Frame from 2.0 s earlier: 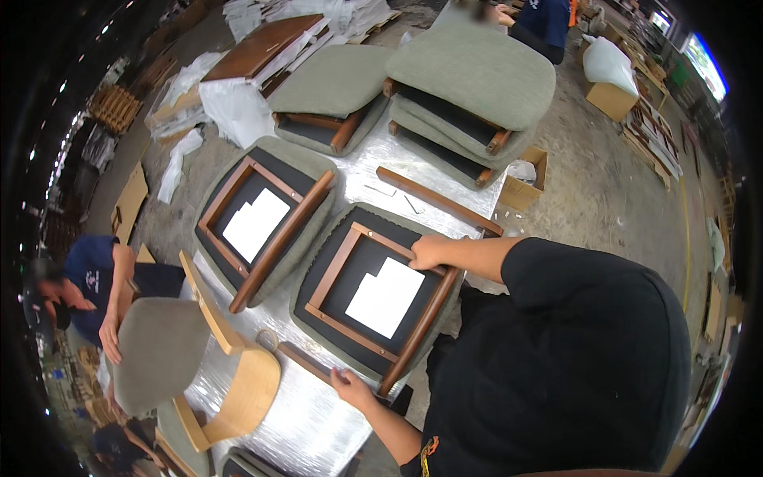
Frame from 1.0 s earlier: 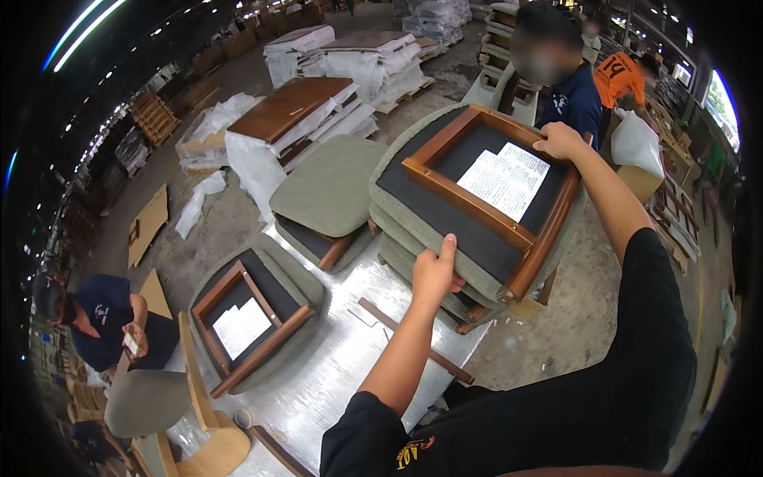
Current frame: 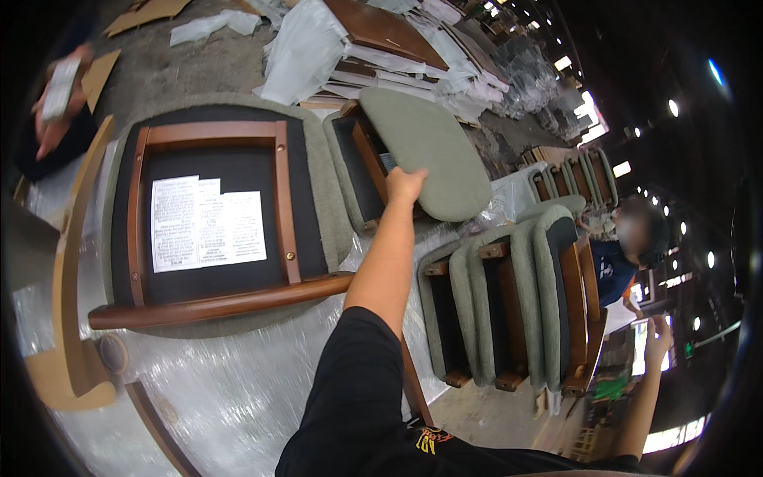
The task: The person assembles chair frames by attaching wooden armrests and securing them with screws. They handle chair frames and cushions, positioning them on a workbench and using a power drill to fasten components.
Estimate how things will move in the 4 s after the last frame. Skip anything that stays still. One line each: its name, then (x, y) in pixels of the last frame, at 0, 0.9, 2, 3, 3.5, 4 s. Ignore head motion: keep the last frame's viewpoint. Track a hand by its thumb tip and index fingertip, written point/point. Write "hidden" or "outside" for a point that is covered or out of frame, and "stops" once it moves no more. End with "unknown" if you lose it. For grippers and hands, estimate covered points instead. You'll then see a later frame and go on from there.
green cushioned chair seat: (420, 155) (410, 158) (402, 153) (408, 152) stops
left hand: (424, 172)/(408, 174) (412, 180)/(397, 185) (385, 170)/(373, 163) (403, 177)/(390, 173) (396, 178)/(388, 176) (399, 178)/(384, 177)
right hand: (652, 321)/(654, 319) (510, 183)/(515, 184) (437, 204)/(426, 203) (450, 203)/(444, 204) (442, 211)/(434, 208) (440, 212)/(434, 210)

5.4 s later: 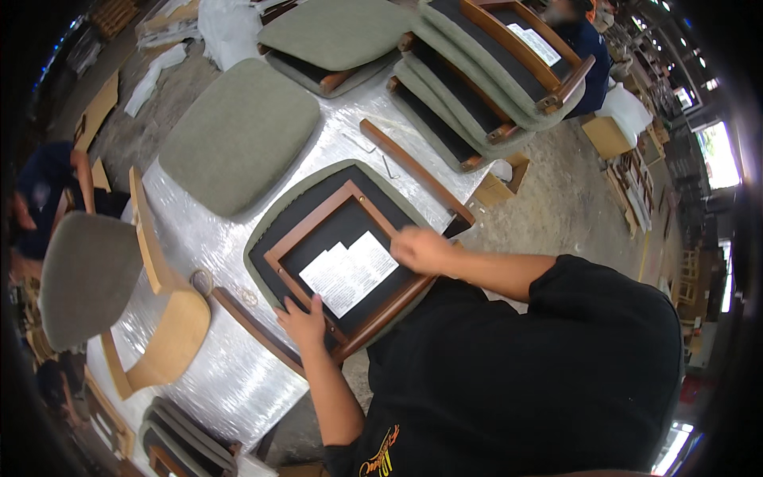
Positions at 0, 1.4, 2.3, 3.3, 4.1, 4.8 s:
left hand: (316, 297)/(282, 295) (360, 195)/(357, 191) (305, 277)/(274, 287) (292, 264)/(284, 255) (295, 276)/(277, 266) (324, 322)/(319, 307)
right hand: (397, 254)/(397, 249) (355, 198)/(358, 191) (284, 268)/(289, 263) (290, 272)/(291, 263) (292, 278)/(283, 265) (340, 308)/(350, 300)

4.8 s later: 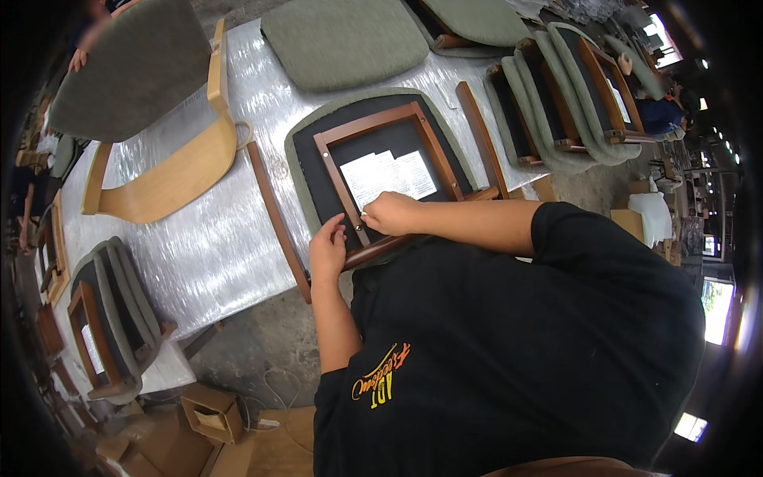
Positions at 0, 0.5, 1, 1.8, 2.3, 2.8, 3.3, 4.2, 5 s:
left hand: (339, 233)/(341, 216) (353, 230)/(358, 225) (360, 228)/(361, 222) (419, 210)/(421, 200) (448, 187)/(446, 183) (456, 189)/(457, 184) (456, 188)/(457, 185) (449, 196)/(453, 171) (457, 193)/(460, 180)
right hand: (366, 222)/(377, 221) (368, 235)/(368, 227) (372, 236)/(371, 232) (462, 185)/(465, 188) (462, 189)/(468, 191) (469, 196)/(476, 196) (456, 184)/(464, 192) (465, 194)/(466, 197) (460, 180)/(460, 192)

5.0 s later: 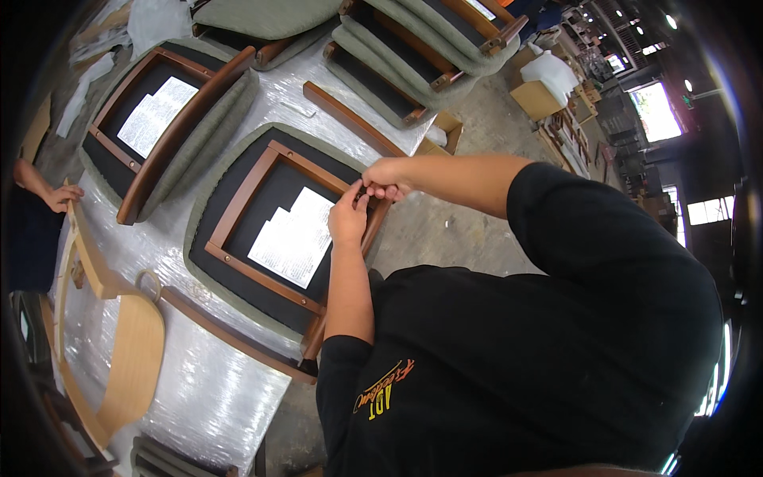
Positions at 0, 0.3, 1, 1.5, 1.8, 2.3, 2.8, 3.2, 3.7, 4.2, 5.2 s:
metal hex key: (364, 191) (375, 182) (363, 197) (358, 194) (353, 208) (365, 214) (367, 210) (371, 209) (372, 207) (371, 205) (356, 206)
left hand: (366, 198)/(361, 184) (368, 198)/(366, 185) (360, 202)/(365, 178) (340, 198)/(340, 187) (348, 215)/(351, 215) (365, 225)/(361, 224) (369, 221)/(365, 220) (374, 218)/(369, 219) (375, 218)/(369, 220) (371, 215)/(365, 219) (344, 203)/(337, 213)
right hand: (360, 184)/(368, 197) (374, 192)/(383, 181) (370, 197)/(382, 216) (367, 197)/(368, 196) (363, 203)/(368, 205) (360, 201)/(368, 211) (362, 199)/(370, 205) (363, 196)/(372, 199) (365, 195)/(375, 198) (366, 197)/(374, 201) (364, 200)/(367, 207)

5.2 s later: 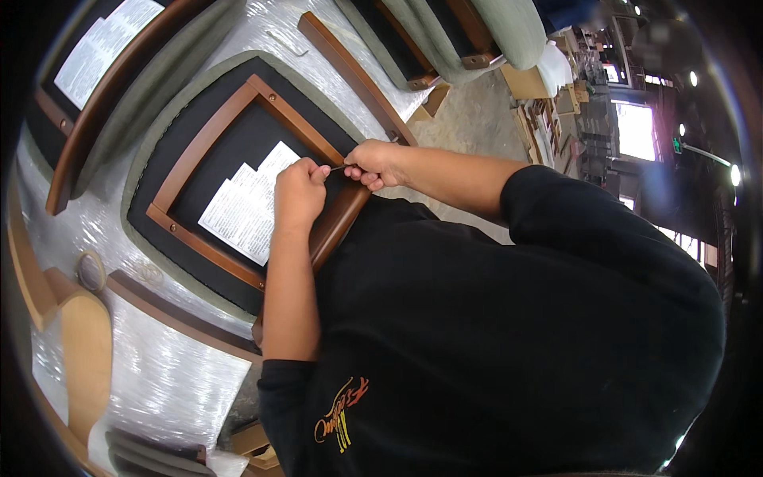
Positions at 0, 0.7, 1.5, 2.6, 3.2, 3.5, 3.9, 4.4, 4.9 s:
metal hex key: (337, 168) (318, 162) (354, 156) (347, 169) (335, 183) (337, 154) (358, 147) (345, 160) (347, 162)
left hand: (326, 165)/(315, 175) (333, 160)/(318, 173) (339, 169)/(314, 171) (354, 207)/(332, 193) (343, 201)/(334, 200) (339, 231)/(319, 222) (338, 232)/(318, 221) stops
right hand: (345, 161)/(350, 171) (320, 159)/(312, 158) (372, 155)/(373, 143) (339, 155)/(344, 148) (340, 180)/(341, 173) (324, 148)/(328, 142) (368, 132)/(373, 126) (345, 163)/(354, 159) (351, 160)/(345, 157)

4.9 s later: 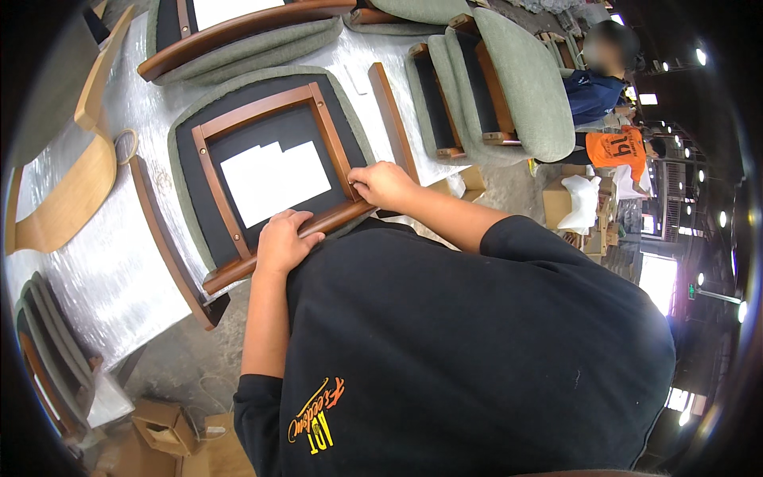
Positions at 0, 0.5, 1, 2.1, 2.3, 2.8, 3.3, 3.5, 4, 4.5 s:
metal hex key: (354, 185) (354, 187) (363, 172) (360, 187) (356, 183) (362, 191) (363, 183) (371, 182) (361, 184) (372, 181)
left hand: (320, 237)/(309, 217) (320, 236)/(308, 214) (319, 236)/(308, 214) (354, 187)/(360, 182) (354, 188)/(359, 181) (359, 186)/(361, 160) (361, 185)/(365, 175) (360, 185)/(365, 175) (361, 187)/(363, 164) (361, 186)/(364, 165)
right hand: (357, 184)/(355, 180) (356, 184)/(355, 181) (365, 160)/(360, 155) (359, 192)/(363, 185) (358, 179)/(370, 186) (367, 194)/(380, 180) (364, 184)/(381, 208) (365, 190)/(387, 182) (362, 184)/(373, 179) (373, 175)/(385, 192)

